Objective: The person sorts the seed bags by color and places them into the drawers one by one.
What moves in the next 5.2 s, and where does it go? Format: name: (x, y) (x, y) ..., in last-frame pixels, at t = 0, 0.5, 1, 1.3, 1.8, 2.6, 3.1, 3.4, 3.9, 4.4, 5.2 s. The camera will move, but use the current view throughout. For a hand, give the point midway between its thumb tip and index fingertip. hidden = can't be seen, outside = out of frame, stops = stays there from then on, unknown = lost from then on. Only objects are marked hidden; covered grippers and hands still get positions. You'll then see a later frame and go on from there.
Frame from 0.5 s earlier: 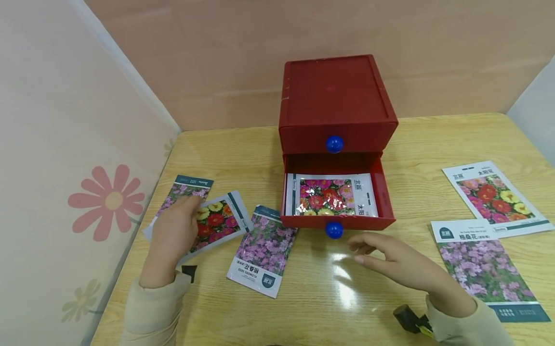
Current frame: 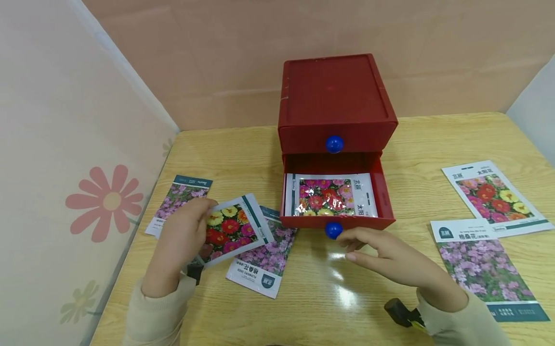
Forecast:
white seed packet with red and yellow flowers: (219, 233) (235, 234) (253, 229) (266, 228) (283, 227) (309, 221) (330, 212) (338, 203) (340, 188) (346, 179) (338, 190)
left hand: (215, 211) (230, 211) (247, 207) (260, 205) (280, 203) (308, 196) (300, 196) (291, 193) (286, 171) (292, 159) (297, 169)
right hand: (348, 250) (342, 247) (337, 241) (333, 236) (332, 232) (342, 211) (367, 193) (384, 181) (402, 167) (414, 162) (397, 178)

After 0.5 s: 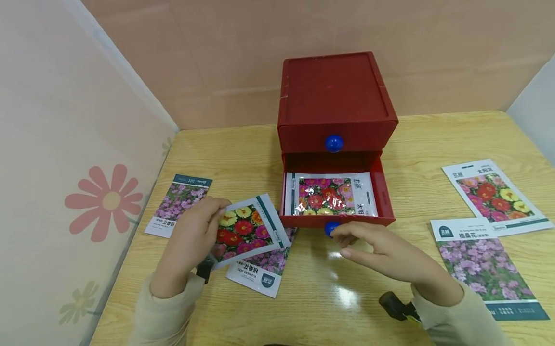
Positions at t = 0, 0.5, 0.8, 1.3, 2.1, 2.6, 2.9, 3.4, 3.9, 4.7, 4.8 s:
white seed packet with red and yellow flowers: (234, 234) (253, 229) (265, 228) (283, 227) (308, 221) (330, 212) (338, 202) (340, 187) (346, 179) (337, 190) (338, 190)
left hand: (229, 211) (247, 207) (260, 205) (280, 203) (308, 196) (300, 195) (291, 192) (286, 171) (291, 159) (297, 169) (298, 168)
right hand: (342, 247) (337, 241) (333, 235) (332, 232) (342, 211) (367, 193) (385, 181) (402, 166) (414, 161) (397, 178) (396, 175)

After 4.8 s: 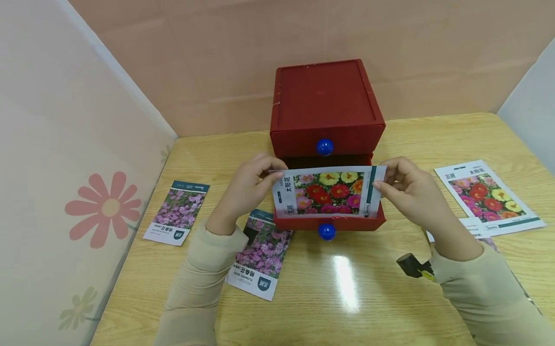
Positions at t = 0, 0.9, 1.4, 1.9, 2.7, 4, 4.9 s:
left hand: (289, 172) (292, 176) (294, 175) (299, 174) (303, 173) (307, 187) (315, 186)
right hand: (384, 177) (378, 175) (373, 173) (364, 173) (352, 175) (344, 184) (345, 182)

